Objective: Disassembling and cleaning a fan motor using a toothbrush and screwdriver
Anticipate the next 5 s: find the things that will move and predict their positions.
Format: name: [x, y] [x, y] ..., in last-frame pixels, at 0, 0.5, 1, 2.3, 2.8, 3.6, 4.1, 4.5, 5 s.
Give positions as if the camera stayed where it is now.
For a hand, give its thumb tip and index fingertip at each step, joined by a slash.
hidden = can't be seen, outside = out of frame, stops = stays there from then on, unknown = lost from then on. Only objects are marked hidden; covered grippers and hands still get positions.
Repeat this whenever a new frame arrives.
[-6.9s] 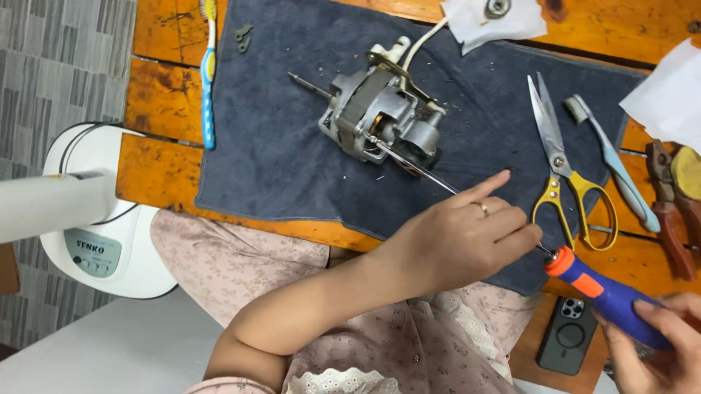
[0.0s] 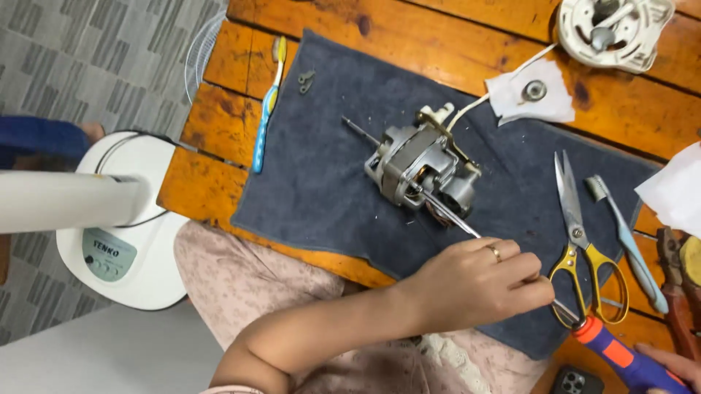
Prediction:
long screwdriver with blue and orange handle: [588, 329] [563, 321] [582, 342] [565, 334] [564, 334] [574, 327] [577, 328] [580, 324] [579, 322]
left hand: [530, 283]/[534, 288] [534, 305]/[552, 303] [535, 316]/[557, 313] [556, 324]/[573, 317] [543, 309]/[572, 301] [538, 297]/[558, 297] [532, 292]/[552, 289] [532, 288]/[557, 285] [525, 284]/[542, 280]

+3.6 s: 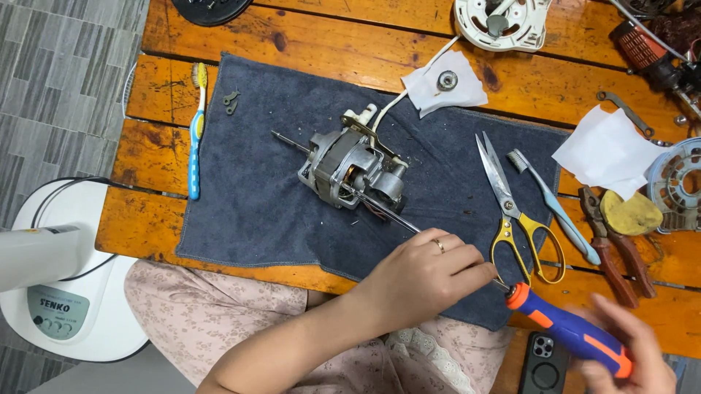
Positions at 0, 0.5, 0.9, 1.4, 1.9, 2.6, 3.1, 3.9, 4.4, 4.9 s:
long screwdriver with blue and orange handle: [518, 297] [522, 297] [523, 293] [523, 292] [520, 290] [542, 287] [509, 250] [497, 248] [476, 253] [469, 251]
long metal screw: [349, 188] [349, 188] [349, 188] [349, 188] [349, 188] hidden hidden [232, 29] hidden hidden
left hand: [473, 275]/[489, 271] [466, 272]/[482, 266] [468, 267]/[488, 260] [461, 265]/[474, 258] [460, 271]/[473, 260] [338, 188]/[341, 175] [355, 192]/[359, 185] [226, 49]/[217, 33] outside [260, 117]/[260, 98]
right hand: [574, 358]/[604, 306] [570, 353]/[609, 322] [569, 347]/[613, 312] [594, 339]/[600, 308] [573, 346]/[602, 299] [581, 330]/[596, 304] [505, 304]/[514, 273] [489, 292]/[504, 270] [471, 291]/[491, 271] [466, 292]/[482, 270]

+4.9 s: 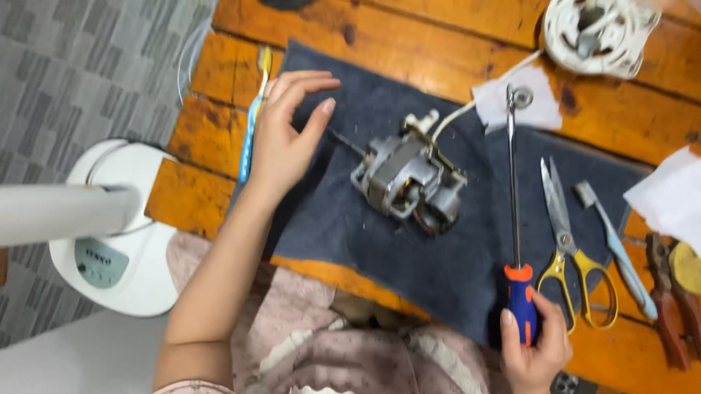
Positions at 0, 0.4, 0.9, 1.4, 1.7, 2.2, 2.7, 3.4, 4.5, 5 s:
long screwdriver with blue and orange handle: [518, 273] [519, 285] [512, 312] [516, 312] [530, 323] [597, 355] [585, 356] [614, 361] [587, 358] [575, 356]
metal fan motor: [407, 178] [407, 178] [412, 181] [410, 181] [408, 178] [405, 183] [410, 181] [412, 178] [410, 180] [421, 173]
left hand: [331, 107]/[334, 87] [381, 198]/[375, 163] [400, 187]/[374, 142] [403, 180]/[368, 131] [399, 182]/[372, 134] [394, 194]/[381, 137] [401, 187]/[387, 137] [403, 172]/[385, 138] [401, 166]/[379, 133] [428, 162]/[399, 123]
right hand: [508, 314]/[529, 295] [513, 330]/[531, 306] [520, 367]/[527, 336] [528, 370]/[531, 338] [545, 381]/[547, 347] outside/[627, 365] outside/[617, 365] outside/[633, 381] outside/[619, 364] outside/[578, 393]

